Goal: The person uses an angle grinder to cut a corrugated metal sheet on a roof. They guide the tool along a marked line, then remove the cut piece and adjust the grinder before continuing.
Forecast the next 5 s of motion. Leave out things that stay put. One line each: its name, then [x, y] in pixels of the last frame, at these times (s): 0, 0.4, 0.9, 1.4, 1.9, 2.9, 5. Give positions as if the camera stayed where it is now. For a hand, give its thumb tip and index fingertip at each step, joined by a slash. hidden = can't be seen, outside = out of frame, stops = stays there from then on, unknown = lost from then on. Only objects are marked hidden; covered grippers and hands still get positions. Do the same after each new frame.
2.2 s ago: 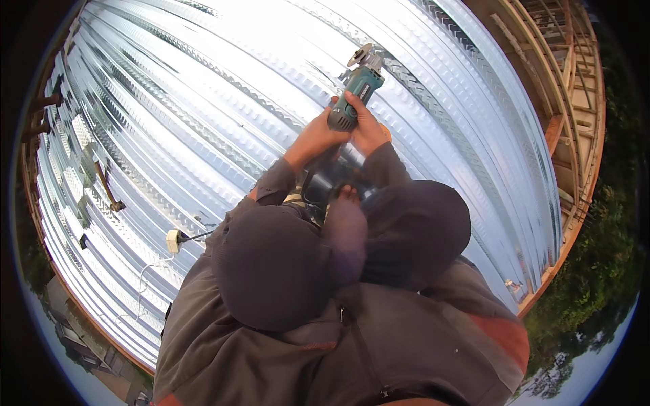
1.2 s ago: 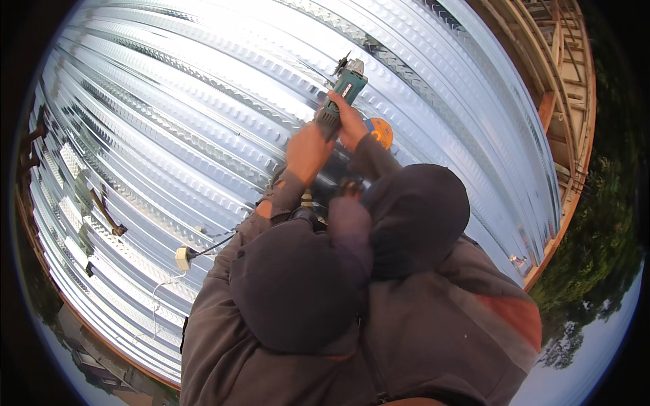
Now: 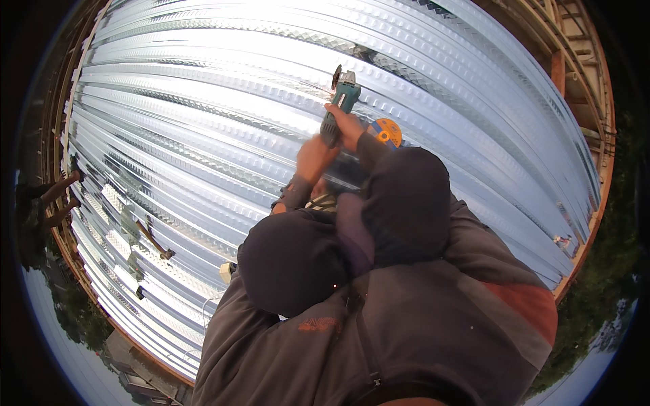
teal corded angle grinder: [343, 99] [341, 101] [338, 100] [291, 79] [287, 81] [292, 90] [300, 77]
left hand: [338, 148]/[322, 144] [336, 145]/[321, 146] [331, 140]/[313, 145] [273, 127]/[263, 132] [270, 115]/[248, 127] [279, 125]/[258, 134] [290, 109]/[267, 118]
right hand: [327, 105]/[326, 114] [325, 102]/[324, 109] [320, 94]/[317, 103] [267, 86]/[263, 95] [269, 81]/[257, 94] [272, 92]/[264, 103] [284, 71]/[274, 87]

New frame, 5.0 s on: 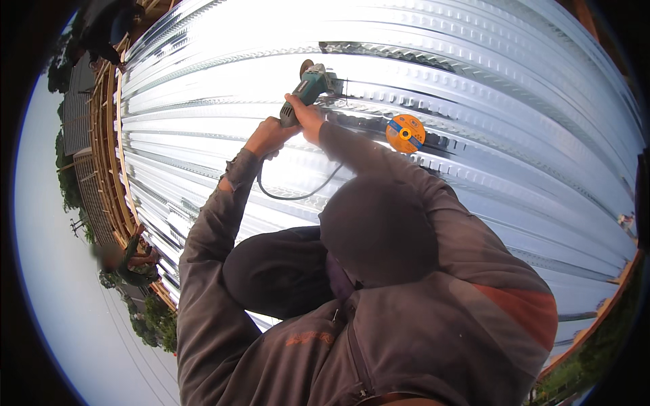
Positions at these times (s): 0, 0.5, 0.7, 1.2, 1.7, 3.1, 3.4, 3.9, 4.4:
teal corded angle grinder: [306, 91] [308, 81] [309, 81] [311, 78] [312, 78] [308, 73] [308, 60] [313, 43] [311, 28]
left hand: [302, 127]/[285, 140] [305, 118]/[290, 130] [307, 116]/[291, 129] [309, 114]/[295, 126] [311, 113]/[296, 126] [309, 110]/[294, 121] [308, 95]/[295, 109] [314, 81]/[301, 95] [316, 60]/[302, 77]
right hand: [288, 91]/[288, 105] [290, 86]/[293, 97] [292, 83]/[294, 96] [296, 83]/[299, 93] [296, 83]/[299, 92] [294, 82]/[296, 87] [293, 67]/[295, 72] [299, 51]/[301, 58] [297, 33]/[302, 42]

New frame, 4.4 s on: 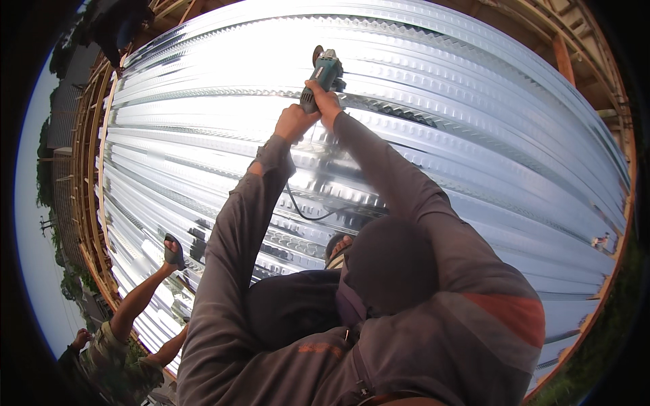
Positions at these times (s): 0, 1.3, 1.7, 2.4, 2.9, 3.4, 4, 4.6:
teal corded angle grinder: [322, 78] [347, 122] [327, 133] [389, 107] [480, 90] [480, 99] [427, 71] [340, 56]
left hand: [323, 111]/[306, 126] [347, 176]/[327, 167] [333, 179]/[313, 171] [356, 187]/[350, 161] [347, 190]/[357, 177] [369, 186]/[376, 190] [305, 256]/[304, 255] [285, 294]/[288, 296]
right hand: [309, 80]/[309, 91] [329, 130]/[334, 137] [315, 144]/[319, 148] [378, 113]/[382, 117] [482, 92]/[466, 93] [483, 107]/[461, 101] [429, 77]/[410, 70] [354, 59]/[324, 64]

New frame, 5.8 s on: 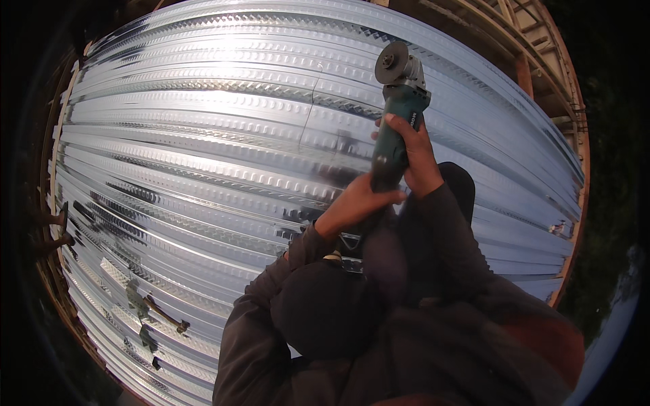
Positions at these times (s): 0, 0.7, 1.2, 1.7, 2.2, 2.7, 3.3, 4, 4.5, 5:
teal corded angle grinder: [398, 122] [350, 150] [354, 159] [359, 134] [340, 131] [351, 138] [351, 131] stops
left hand: [398, 195]/[393, 187] [356, 207]/[336, 194] [369, 210]/[353, 203] [395, 192]/[376, 179] [365, 131]/[369, 130] [376, 136]/[376, 135] [377, 129]/[374, 127] stops
right hand: [391, 118]/[392, 110] [343, 146]/[344, 153] [346, 154]/[351, 159] [358, 162]/[362, 144] [367, 155]/[363, 127] [389, 161]/[393, 145] [392, 152]/[391, 136] stops

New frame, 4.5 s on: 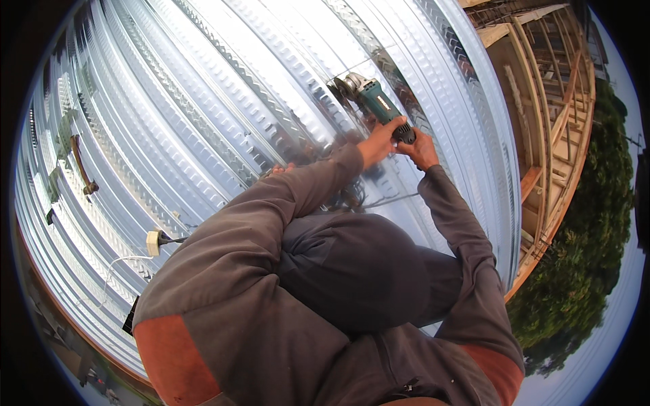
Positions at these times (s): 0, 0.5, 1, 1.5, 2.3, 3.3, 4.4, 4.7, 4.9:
teal corded angle grinder: [378, 105] [378, 104] [376, 104] [373, 101] [377, 108] [383, 119] [396, 124] [376, 130] [367, 130]
left hand: [404, 118]/[398, 116] [403, 118]/[398, 117] [401, 118]/[396, 117] [398, 115]/[395, 115] [399, 121]/[400, 125] [404, 134]/[405, 137] [391, 162]/[384, 156] [367, 172]/[356, 161] [357, 187]/[334, 161]
right hand: [397, 147]/[404, 136] [397, 145]/[404, 136] [396, 146]/[403, 136] [393, 144]/[401, 135] [395, 152]/[403, 142] [398, 162]/[407, 152] [401, 154]/[395, 154] [380, 122]/[367, 126] [369, 123]/[359, 129]

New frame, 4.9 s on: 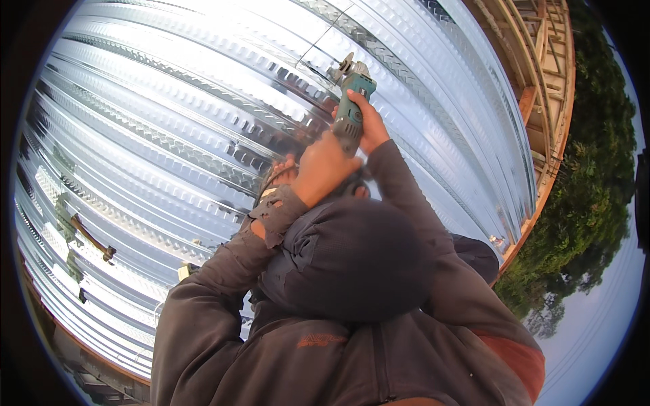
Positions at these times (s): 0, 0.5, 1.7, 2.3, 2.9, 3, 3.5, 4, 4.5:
left hand: [360, 161]/[330, 142] [356, 162]/[334, 150] [356, 159]/[339, 156] [346, 150]/[326, 145] [339, 150]/[318, 137] [328, 152]/[307, 134] [330, 151]/[306, 132] [335, 148]/[312, 132] [333, 146]/[313, 130]
right hand: [352, 93]/[344, 101] [352, 93]/[345, 102] [354, 95]/[345, 104] [343, 88]/[338, 94] [339, 81]/[332, 89] [338, 81]/[333, 91] stops

